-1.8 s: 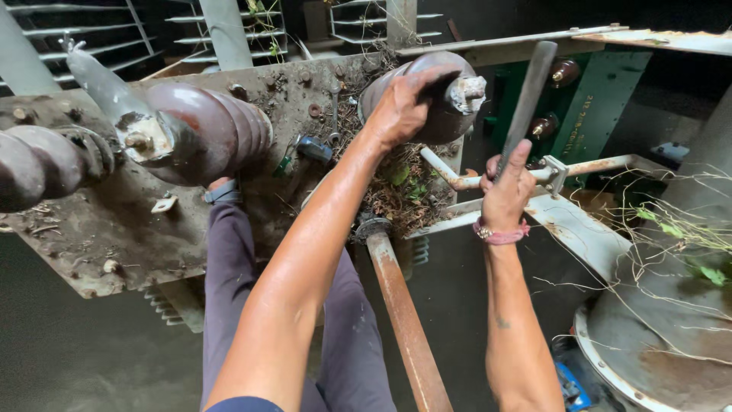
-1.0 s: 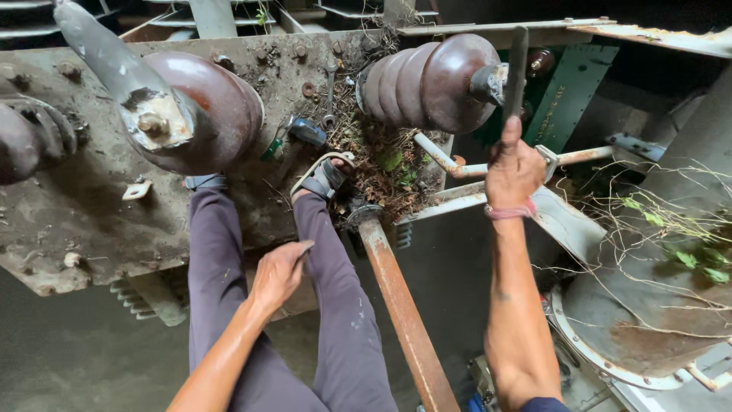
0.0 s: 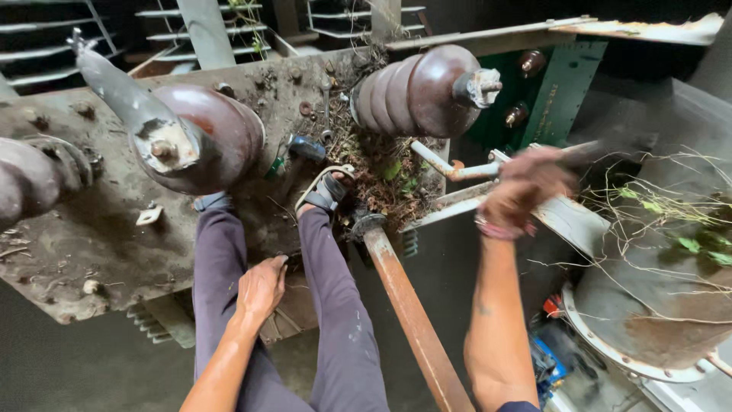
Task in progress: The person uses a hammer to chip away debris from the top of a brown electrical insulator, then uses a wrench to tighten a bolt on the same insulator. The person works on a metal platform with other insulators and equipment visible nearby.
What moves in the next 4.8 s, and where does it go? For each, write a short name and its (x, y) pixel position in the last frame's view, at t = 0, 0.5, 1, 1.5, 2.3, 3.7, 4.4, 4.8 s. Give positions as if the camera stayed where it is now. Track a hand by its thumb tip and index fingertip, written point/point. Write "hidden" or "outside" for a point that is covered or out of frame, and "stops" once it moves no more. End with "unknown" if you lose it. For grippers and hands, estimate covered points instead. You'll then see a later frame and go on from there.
flat steel chisel bar: (583, 152) (520, 99) (449, 163) (316, 232) (469, 162) (609, 63) outside (561, 7)
left hand: (283, 264)/(284, 256) (283, 265)/(282, 255) (281, 264)/(285, 251) (213, 145)/(220, 111) (281, 128)/(266, 122) (259, 103)/(263, 73) (247, 81)/(251, 48) (245, 82)/(249, 57)
right hand: (546, 173)/(518, 170) (519, 137)/(490, 172) (454, 198)/(427, 222) (325, 249)/(303, 277) (467, 182)/(434, 185) (582, 128)/(534, 143) (608, 65)/(559, 103) (570, 52)/(555, 87)

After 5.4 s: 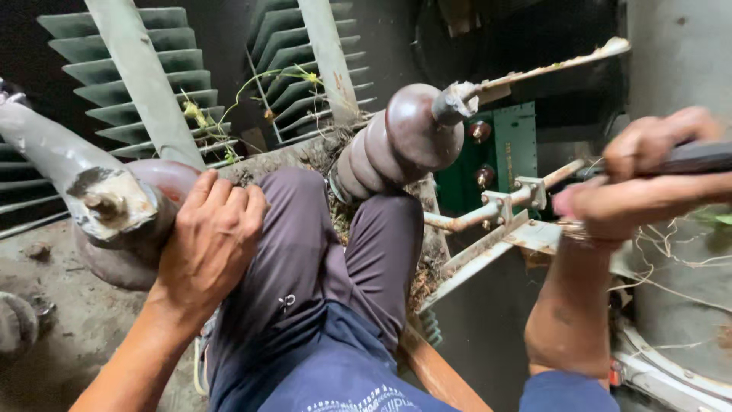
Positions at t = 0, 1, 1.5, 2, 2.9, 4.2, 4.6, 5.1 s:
flat steel chisel bar: (692, 158) (598, 54) (691, 124) (487, 91) (657, 125) (462, 101) (479, 93) (667, 146)
left hand: (247, 217)/(248, 201) (237, 202)/(237, 182) (240, 206)/(241, 188) (234, 208)/(234, 196) (234, 213)/(234, 201) (232, 219)/(230, 211) (240, 212)/(234, 208) (238, 213)/(233, 206)
right hand: (613, 151)/(566, 154) (570, 98)/(533, 147) (543, 111)/(506, 157) (510, 122)/(537, 126) (574, 121)/(527, 150) (509, 125)/(492, 169) (541, 124)/(513, 156) (605, 139)/(542, 156)

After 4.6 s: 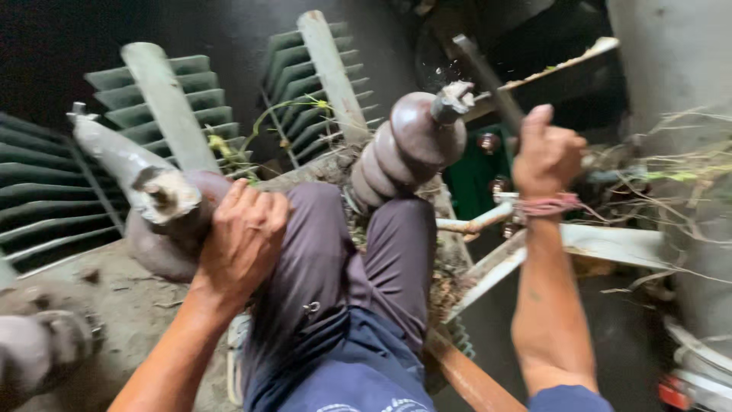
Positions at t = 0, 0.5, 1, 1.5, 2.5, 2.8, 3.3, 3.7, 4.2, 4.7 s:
flat steel chisel bar: (492, 89) (680, 111) (461, 95) (590, 57) (452, 118) (617, 77) (480, 76) (492, 64) (654, 61) (513, 68)
left hand: (283, 209)/(278, 206) (283, 209)/(278, 203) (277, 202)/(273, 198) (281, 197)/(270, 197) (278, 191)/(270, 189) (278, 192)/(268, 192) (279, 187)/(268, 190) (287, 185)/(274, 190) (290, 183)/(277, 185) (288, 176)/(274, 178)
right hand: (554, 109)/(531, 144) (618, 112)/(559, 139) (523, 104)/(505, 149) (566, 98)/(541, 132) (516, 98)/(499, 144) (566, 87)/(523, 133) (551, 83)/(523, 121) (562, 82)/(532, 122) (612, 81)/(550, 120) (554, 79)/(524, 123)

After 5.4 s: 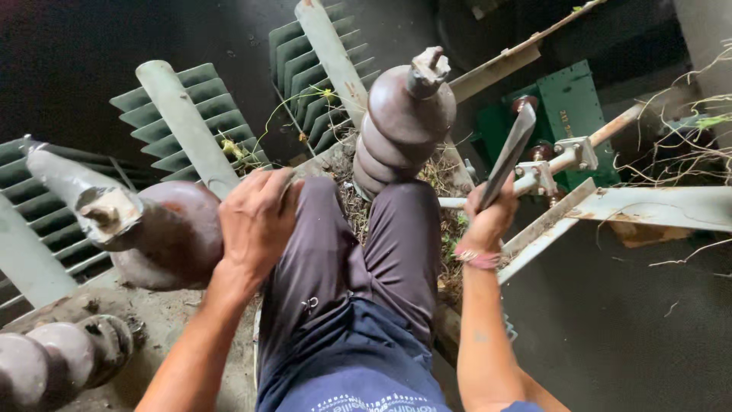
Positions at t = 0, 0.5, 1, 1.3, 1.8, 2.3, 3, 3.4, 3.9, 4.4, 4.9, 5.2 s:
flat steel chisel bar: (507, 158) (438, 208) (540, 169) (496, 69) outside outside (582, 11) outside outside (533, 38) (512, 11) outside
left hand: (302, 185)/(288, 177) (461, 72)/(423, 39) (441, 95)/(427, 38) (306, 191)/(302, 178) (203, 222)/(119, 213) (204, 219)/(125, 213) (199, 212)/(133, 197) (198, 205)/(126, 197) (196, 201)/(128, 192) (194, 193)/(120, 182) (199, 182)/(126, 179) (198, 179)/(126, 174)
right hand: (511, 176)/(481, 197) (447, 225)/(422, 242) (538, 193)/(485, 204) (537, 104)/(512, 143) (601, 53)/(570, 95) (529, 66)/(535, 107) (596, 79)/(534, 111) (600, 68)/(554, 82) (584, 81)/(541, 77) (562, 63)/(525, 86) (553, 52)/(552, 85) outside/(634, 53)

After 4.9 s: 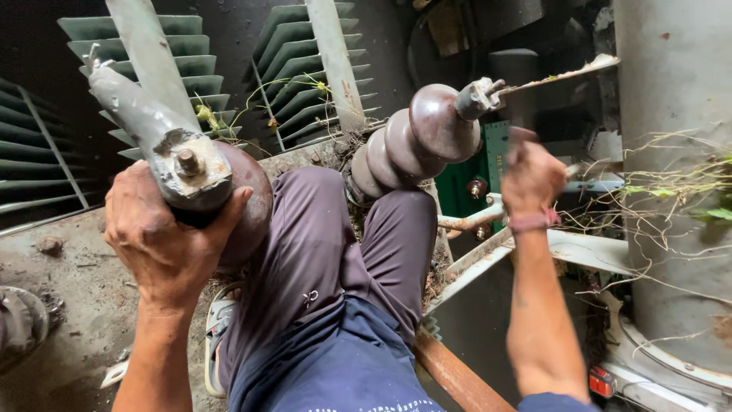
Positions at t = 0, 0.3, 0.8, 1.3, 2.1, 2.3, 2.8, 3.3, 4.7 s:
flat steel chisel bar: (517, 109) (691, 162) (502, 102) (550, 74) (573, 111) (607, 118) (521, 108) (662, 133) (514, 103)
left hand: (245, 192)/(171, 176) (247, 190)/(173, 171) (240, 192)/(173, 170) (231, 189)/(154, 168) (234, 188)/(159, 157) (234, 186)/(160, 154) (234, 181)/(162, 155) (226, 188)/(155, 160) (216, 195)/(147, 171)
right hand: (543, 150)/(530, 167) (644, 147)/(588, 163) (553, 113)/(551, 138) (596, 95)/(565, 133) (582, 158)/(532, 163) (569, 165)/(529, 156) (541, 132)/(497, 143) (605, 169)/(553, 166) (535, 143)/(493, 142)

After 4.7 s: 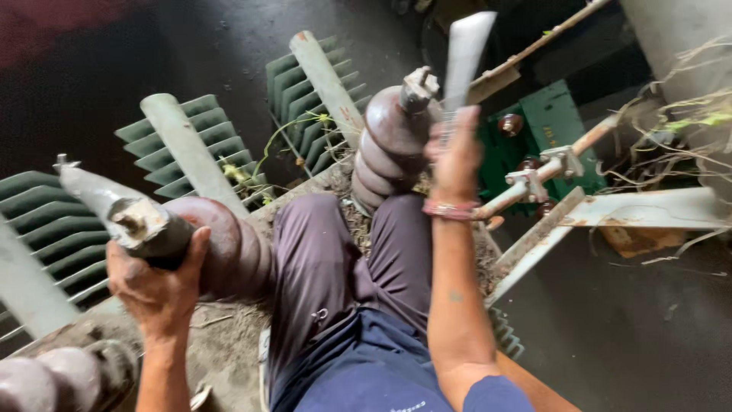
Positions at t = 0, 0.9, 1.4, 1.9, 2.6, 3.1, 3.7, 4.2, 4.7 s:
flat steel chisel bar: (457, 80) (458, 194) (446, 201) stops
left hand: (203, 238)/(148, 231) (333, 244)/(296, 219) (426, 116)/(416, 83) (436, 116)/(427, 91) (433, 116)/(420, 99) (434, 122)/(422, 106) (435, 132)/(430, 109) (440, 101)/(413, 94) (430, 131)/(421, 93)
right hand: (490, 112)/(455, 123) (461, 205)/(430, 215) (446, 226)/(415, 233) (442, 223)/(411, 233) (447, 224)/(414, 236) stops

